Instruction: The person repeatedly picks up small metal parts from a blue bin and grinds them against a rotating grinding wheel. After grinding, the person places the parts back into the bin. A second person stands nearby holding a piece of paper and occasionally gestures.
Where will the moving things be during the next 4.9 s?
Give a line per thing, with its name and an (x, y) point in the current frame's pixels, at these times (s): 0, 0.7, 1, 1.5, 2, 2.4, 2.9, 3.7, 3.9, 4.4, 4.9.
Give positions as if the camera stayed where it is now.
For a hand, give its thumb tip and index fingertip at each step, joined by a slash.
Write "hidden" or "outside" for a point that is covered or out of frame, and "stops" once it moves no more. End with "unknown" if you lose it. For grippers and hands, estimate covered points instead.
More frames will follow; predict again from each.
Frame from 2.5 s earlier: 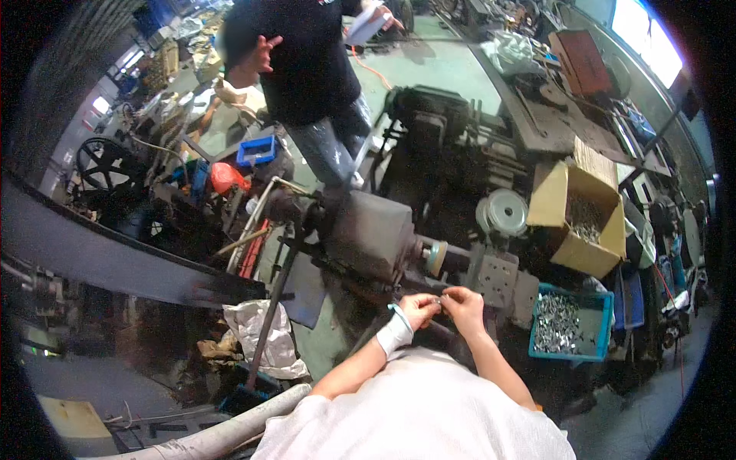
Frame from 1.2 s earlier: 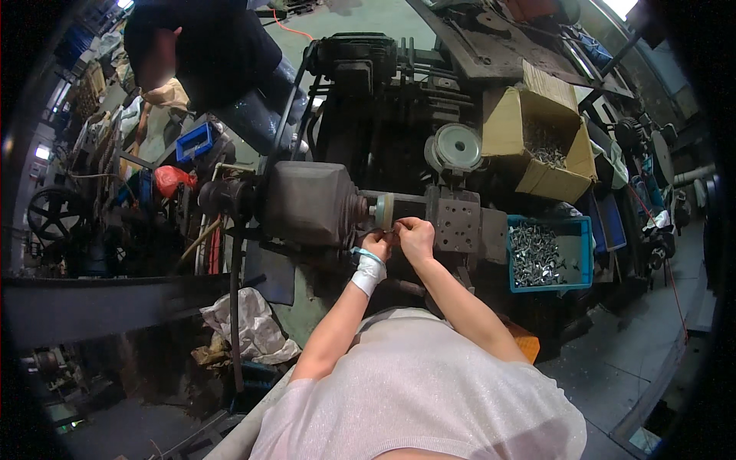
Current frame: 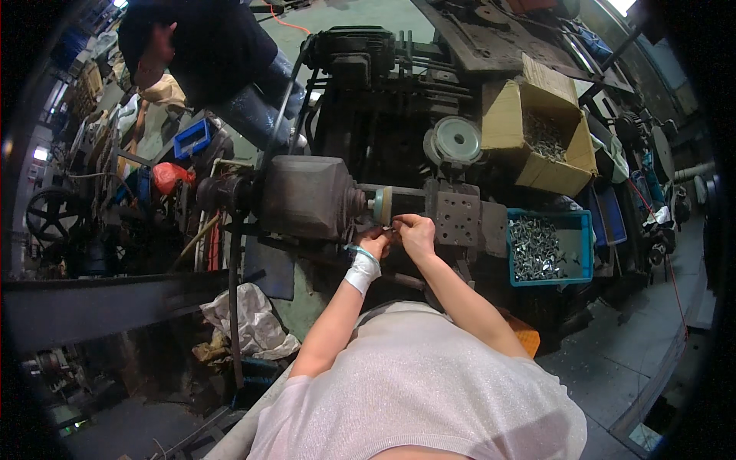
small metal part: (389, 229) (388, 226) (405, 236) hidden hidden hidden hidden hidden hidden hidden hidden
small metal part: hidden hidden hidden (386, 253) (392, 238) (389, 226) (388, 227) (390, 232) (390, 228) (389, 224) (394, 233)
left hand: (390, 232)/(391, 234) (388, 226)/(388, 228) (370, 231)/(391, 240) (371, 234)/(393, 236) (391, 244)/(394, 239) (388, 227)/(392, 226) (390, 226)/(393, 229) (390, 236)/(394, 239) (391, 233)/(393, 233) (390, 228)/(390, 229) (394, 241)/(396, 236)
right hand: (397, 221)/(397, 219) (397, 220)/(396, 215) (412, 228)/(408, 225) (391, 250)/(390, 245) (400, 237)/(400, 233) (398, 219)/(397, 217) (398, 218)/(398, 217) (400, 227)/(397, 226) (400, 224)/(398, 222) (399, 220)/(398, 216) (403, 233)/(402, 230)

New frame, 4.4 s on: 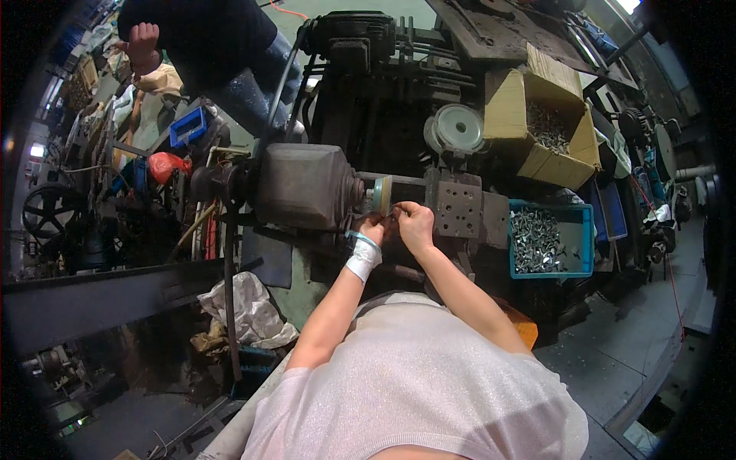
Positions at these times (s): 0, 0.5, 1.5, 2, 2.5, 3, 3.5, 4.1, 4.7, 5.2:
small metal part: (388, 214) (393, 223) (499, 220) (558, 171) hidden hidden hidden hidden hidden hidden
left hand: (389, 218)/(389, 219) (393, 232)/(395, 227) (388, 246)/(392, 245) (376, 251)/(380, 251) (367, 259)/(372, 260) (382, 273)/(384, 274) (391, 271)/(394, 270) (387, 273)/(389, 272) (394, 265)/(396, 264) (389, 263)/(392, 262)
right hand: (398, 209)/(397, 205) (402, 224)/(402, 221) (506, 218)/(502, 210) (575, 170)/(560, 163) (539, 229)/(548, 226) (516, 235)/(529, 222) (520, 239)/(530, 225) (517, 235)/(528, 221) (516, 235)/(523, 225) (517, 231)/(524, 227)

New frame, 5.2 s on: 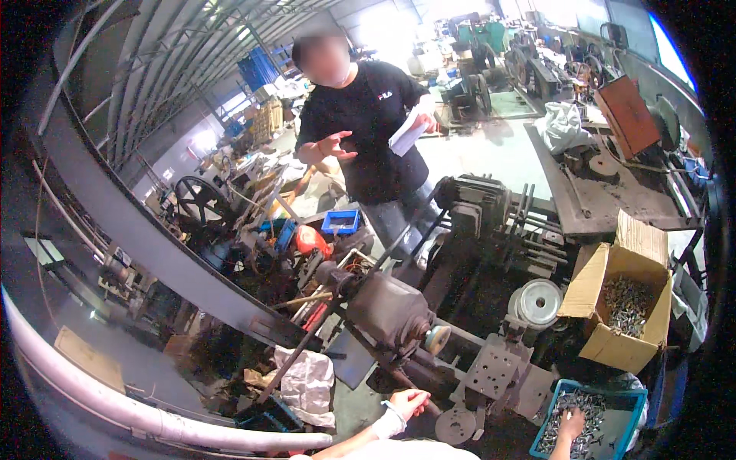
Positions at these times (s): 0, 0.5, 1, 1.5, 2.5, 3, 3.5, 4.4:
handful of small metal parts: hidden (582, 424) (583, 429) (578, 416) (428, 391) (435, 401) (428, 404) (420, 402)
left hand: (424, 395)/(428, 395) (423, 389)/(426, 390) (420, 390)/(424, 392) (429, 387)/(435, 390) (440, 371)/(448, 380) (443, 379)/(448, 387) (436, 384)/(441, 392) (426, 383)/(433, 390)
right hand: (566, 413)/(575, 410) (592, 416)/(589, 417) (595, 420)/(590, 424) (593, 406)/(587, 406) (414, 388)/(419, 384) (432, 381)/(437, 381) (446, 385)/(449, 378) (440, 388)/(442, 379)

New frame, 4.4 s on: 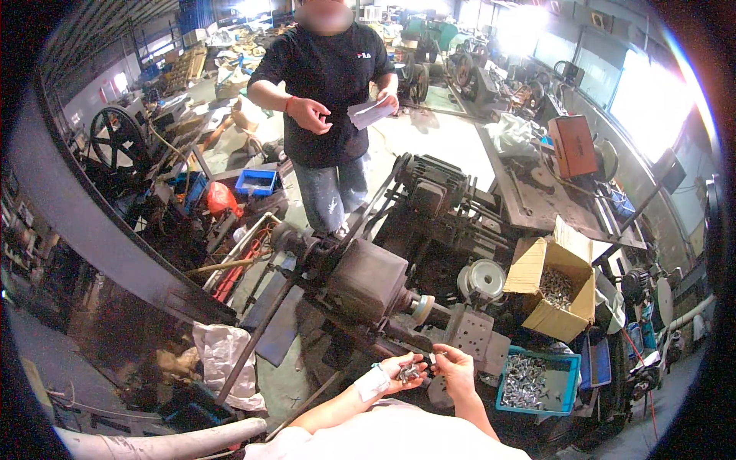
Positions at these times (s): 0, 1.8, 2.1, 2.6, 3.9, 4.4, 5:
small metal part: (432, 359) (429, 358) (430, 358) (426, 358) (414, 334) (416, 329) (418, 327)
left hand: (410, 353)/(420, 360) (416, 351)/(420, 361) (422, 355)/(424, 360) (430, 365)/(428, 361) (420, 337)/(418, 333) (416, 335)/(415, 336) (414, 332)/(414, 334)
right hand: (438, 355)/(436, 347) (434, 356)/(432, 348) (436, 356)/(434, 348) (432, 362)/(430, 351) (429, 329)/(428, 330) (426, 324)/(427, 325) (426, 323)/(425, 324)

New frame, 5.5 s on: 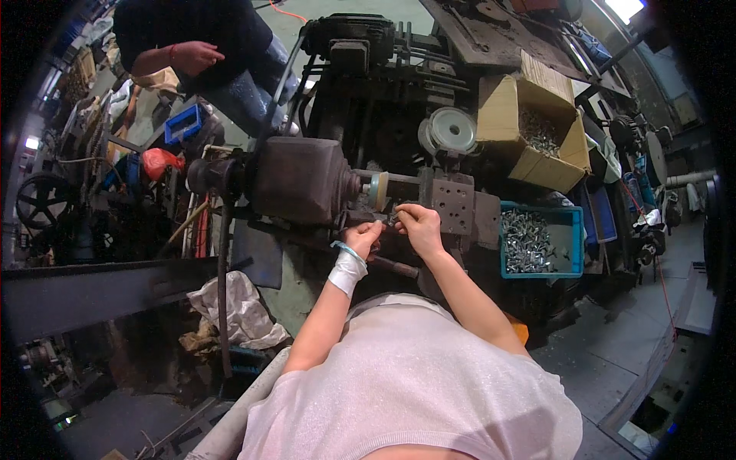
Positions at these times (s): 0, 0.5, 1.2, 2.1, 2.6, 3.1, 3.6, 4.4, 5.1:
small metal part: hidden hidden hidden hidden (385, 240) (396, 236) (395, 229) (403, 224) (387, 229)
left hand: (382, 224)/(385, 229) (387, 223)/(383, 220) (383, 217)/(382, 215) (373, 229)/(382, 224) (376, 233)/(386, 227) (384, 232)/(392, 234) (377, 237)/(391, 234) (376, 234)/(385, 242) (391, 236)/(392, 230)
right hand: (400, 212)/(396, 211) (392, 213)/(392, 210) (392, 203)/(391, 202) (397, 234)/(399, 234) (387, 248)/(391, 243) (404, 238)/(406, 233) (406, 232)/(408, 226) (411, 224)/(412, 223) (398, 226)/(398, 222)

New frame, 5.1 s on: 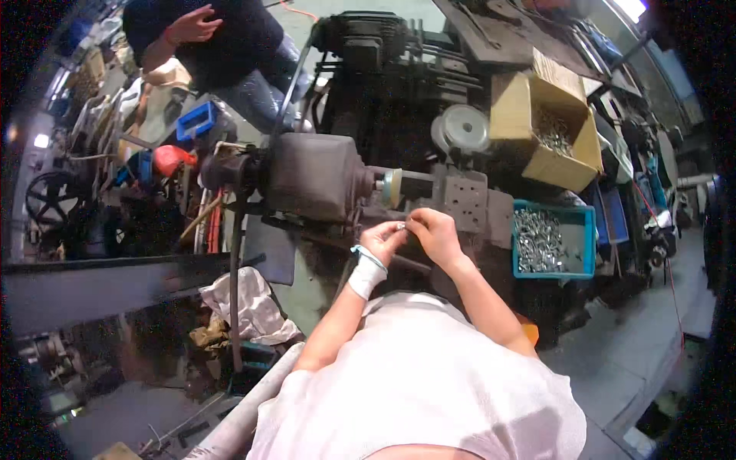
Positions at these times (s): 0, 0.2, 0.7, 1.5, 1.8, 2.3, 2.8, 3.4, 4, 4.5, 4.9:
small metal part: (401, 225) (396, 222) (396, 211) (399, 214) (403, 216) (398, 208) (396, 208) hidden hidden hidden hidden
left hand: (405, 233)/(406, 227) (406, 223)/(406, 223) (399, 211)/(397, 213) (399, 220)/(398, 219) (398, 221)/(401, 224) (398, 214)/(398, 213) (395, 212)/(396, 212) (385, 217)/(396, 219) (394, 222)/(403, 225) (401, 234)/(402, 229) (401, 234)/(399, 229)
right hand: (413, 222)/(413, 219) (411, 214)/(412, 212) (406, 201)/(407, 201) (409, 209)/(410, 205) (411, 214)/(407, 211) (407, 201)/(408, 198) (404, 201)/(405, 199) (398, 232)/(397, 225) (404, 226)/(403, 225) stops

